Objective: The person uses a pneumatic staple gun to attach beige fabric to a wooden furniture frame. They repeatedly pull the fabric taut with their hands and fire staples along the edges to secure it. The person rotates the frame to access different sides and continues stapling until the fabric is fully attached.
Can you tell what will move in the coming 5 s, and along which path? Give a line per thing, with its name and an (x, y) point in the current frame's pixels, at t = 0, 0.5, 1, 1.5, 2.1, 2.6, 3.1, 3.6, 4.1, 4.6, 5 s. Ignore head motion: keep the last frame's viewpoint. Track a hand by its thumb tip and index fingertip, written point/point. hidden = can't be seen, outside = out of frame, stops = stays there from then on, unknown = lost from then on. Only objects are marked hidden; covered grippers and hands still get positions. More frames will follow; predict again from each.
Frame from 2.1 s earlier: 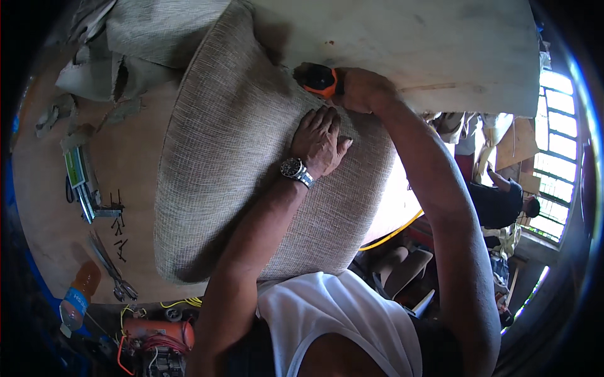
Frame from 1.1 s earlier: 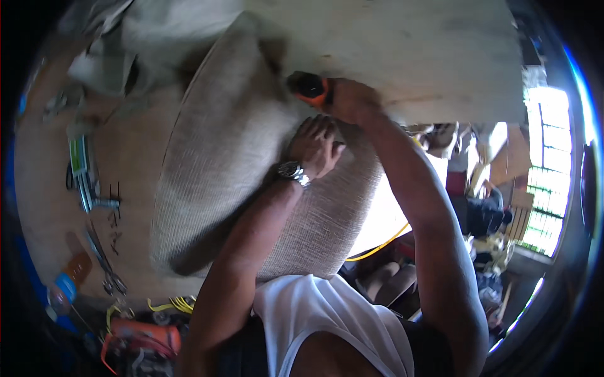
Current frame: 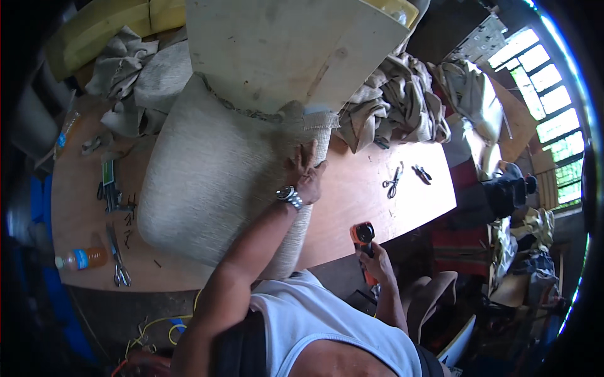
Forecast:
wooden chair frame with beige fabric backrest: (245, 146) (251, 138) (249, 133) (248, 148) (249, 150) (248, 155) (242, 153) (240, 157) (239, 156) (250, 151) (245, 152)
orange pneumatic staple gun: (364, 240) (345, 215) stops
left hand: (313, 183)/(324, 162) (301, 192)/(302, 165) (306, 153)/(309, 145) (321, 158)/(321, 152) (316, 149)/(312, 144) (309, 160)/(314, 148) (310, 155)/(309, 149) (313, 190)/(309, 165) (319, 196)/(316, 159) (320, 197)/(319, 162) (317, 205)/(321, 166)
right hand: (357, 253)/(361, 244) (347, 235)/(350, 213) (347, 237)/(352, 219) (341, 210)/(343, 196) (319, 168)/(325, 160) (320, 161)/(326, 167) (316, 160)/(322, 160) (316, 158)/(320, 155) (324, 171)/(324, 156) (322, 186)/(321, 162) (335, 190)/(334, 175)

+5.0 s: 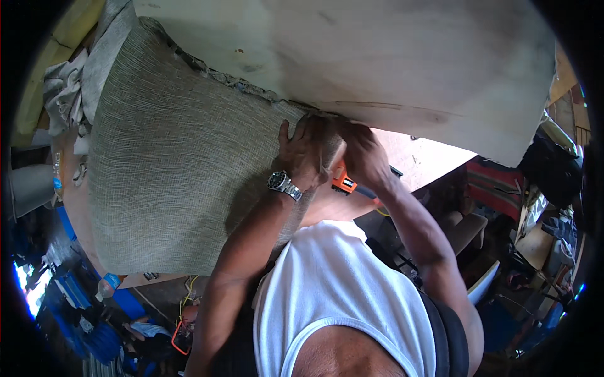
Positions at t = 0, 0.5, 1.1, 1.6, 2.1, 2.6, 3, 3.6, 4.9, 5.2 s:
wooden chair frame with beige fabric backrest: (217, 127) (214, 135) (223, 136) (238, 139) (236, 146) (239, 150) (233, 140) (227, 140) (235, 151) (235, 143)
orange pneumatic staple gun: (349, 182) (358, 171) (375, 136) (346, 121) (342, 118) (345, 116) (335, 109) (364, 129) (304, 107) (303, 105)
left hand: (326, 168)/(325, 117) (328, 154)/(337, 118) (331, 151)/(326, 118) (337, 152)/(333, 117) (332, 157)/(328, 126) (335, 151)/(331, 126) (337, 154)/(320, 116) (336, 146)/(316, 109) (339, 163)/(322, 123) (337, 155)/(328, 126)
right hand: (347, 149)/(343, 130) (364, 193)/(368, 177) (370, 159)/(379, 153) (349, 143)/(364, 140) (344, 136)/(362, 137) (347, 136)/(363, 133) (341, 131)/(357, 120) (363, 149)/(368, 142) (310, 125)/(332, 110) (314, 124)/(333, 107)

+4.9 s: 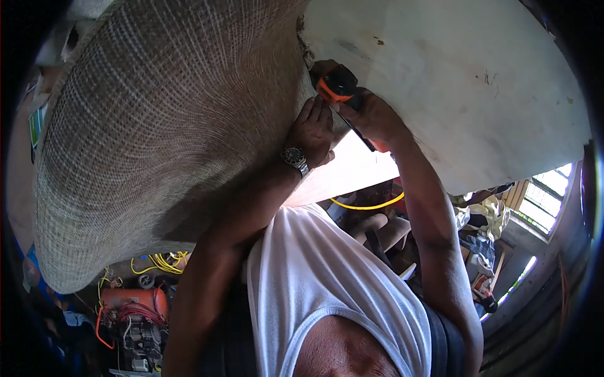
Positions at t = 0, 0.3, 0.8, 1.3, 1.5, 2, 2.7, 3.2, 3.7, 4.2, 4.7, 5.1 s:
wooden chair frame with beige fabric backrest: (222, 108) (226, 99) (223, 106) (228, 101) (222, 89) (217, 95) (228, 102) (232, 96) (234, 105) (230, 98) stops
orange pneumatic staple gun: (338, 90) (335, 88) (356, 92) (344, 94) (350, 91) (354, 79) (327, 75) (336, 76) (331, 81) (333, 73) (327, 75) (338, 75)
left hand: (329, 150)/(328, 109) (329, 142)/(332, 113) (327, 142)/(333, 112) (335, 144)/(331, 111) (331, 135)/(319, 88) (334, 139)/(321, 99) (341, 162)/(349, 129) (339, 153)/(348, 136) (339, 156)/(348, 144) (340, 152)/(348, 139) stops
right hand: (334, 107)/(347, 101) (335, 108)/(347, 99) (350, 112)/(359, 106) (342, 109)/(350, 102) (345, 110)/(353, 106) (349, 100)/(358, 99) (327, 95)/(340, 85) (334, 97)/(347, 86) (327, 102)/(342, 88) (330, 97)/(341, 79) (325, 95)/(339, 84) (333, 96)/(351, 89)

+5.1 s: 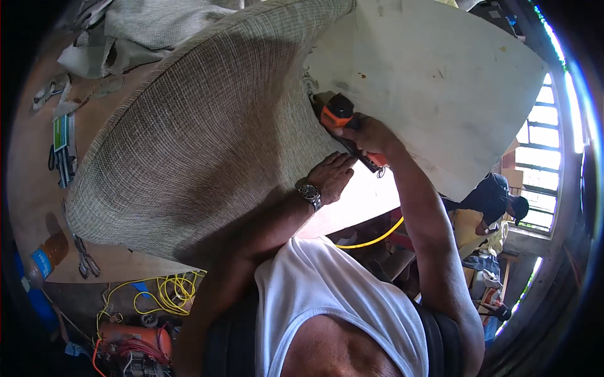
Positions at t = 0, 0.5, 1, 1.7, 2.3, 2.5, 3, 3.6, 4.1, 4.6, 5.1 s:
wooden chair frame with beige fabric backrest: (245, 137) (244, 136) (249, 133) (240, 107) (256, 100) (239, 101) (242, 112) (270, 193) (398, 280) (412, 234) (367, 254)
orange pneumatic staple gun: (338, 114) (347, 126) (340, 120) (381, 205) (353, 194) (357, 195) (370, 205) stops
left hand: (341, 183)/(350, 168) (342, 182)/(349, 169) (342, 181)/(352, 167) (336, 146)/(327, 113) (243, 224)/(215, 210) (207, 229)/(178, 217) (82, 142)/(88, 153) (160, 268)/(148, 242) outside unknown
right hand: (336, 131)/(349, 126) (346, 144)/(355, 130) (340, 138)/(349, 130) (375, 214)/(375, 215) (346, 207)/(352, 194) (348, 203)/(356, 191) (315, 233)/(315, 221) (359, 202)/(333, 193) (470, 210)/(467, 180) (488, 252)/(490, 184) (443, 247)/(431, 190)

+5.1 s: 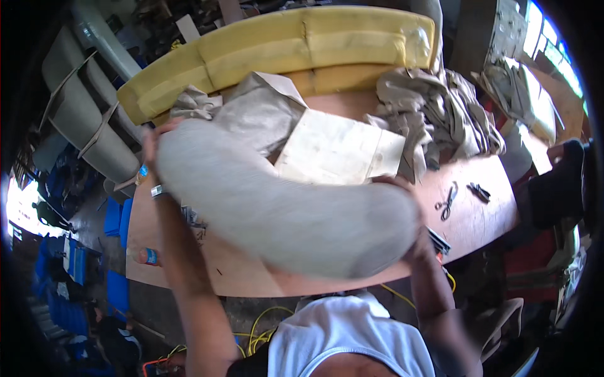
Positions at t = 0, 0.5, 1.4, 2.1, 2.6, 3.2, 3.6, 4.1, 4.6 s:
wooden chair frame with beige fabric backrest: (297, 207) (277, 224) (258, 225) (265, 215) (251, 228) (268, 225) (279, 204) (268, 217) (269, 224)
left hand: (152, 130)/(181, 127) (164, 252)/(188, 216) (217, 325)/(236, 297) (215, 299)/(238, 274) (134, 132)/(169, 85) (190, 171)/(220, 140) (157, 226)/(167, 172) (209, 239)/(225, 191) (213, 242)/(234, 199)
right hand: (417, 222)/(389, 177) (359, 253)/(326, 238) (294, 221)/(270, 190) (228, 170)/(202, 150) (232, 225)/(210, 217) (194, 180)/(192, 179) (323, 208)/(296, 205) (295, 212)/(257, 178) (250, 218)/(215, 196)

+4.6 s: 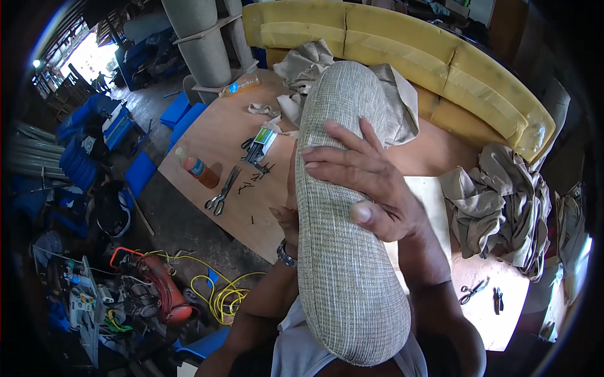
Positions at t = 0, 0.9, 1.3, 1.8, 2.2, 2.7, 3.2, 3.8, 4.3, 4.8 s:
wooden chair frame with beige fabric backrest: (344, 221) (350, 214) (334, 202) (353, 235) (336, 237) (356, 238) (331, 305) (389, 316) outside (290, 330)
left hand: (271, 202)/(313, 172) (285, 131)/(329, 111) (246, 140)/(284, 103) (243, 281)/(288, 163) (286, 191)/(297, 124) (395, 40)/(390, 67) (308, 117)/(312, 140) outside/(417, 342) outside outside/(391, 376)
right hand: (352, 218)/(318, 168) (361, 103)/(334, 94) (357, 364)/(309, 304) (379, 180)/(344, 123) outside/(338, 350) (367, 369)/(422, 320) outside/(462, 356) (459, 317)/(462, 294) (375, 325)/(365, 314) (378, 308)/(377, 299)

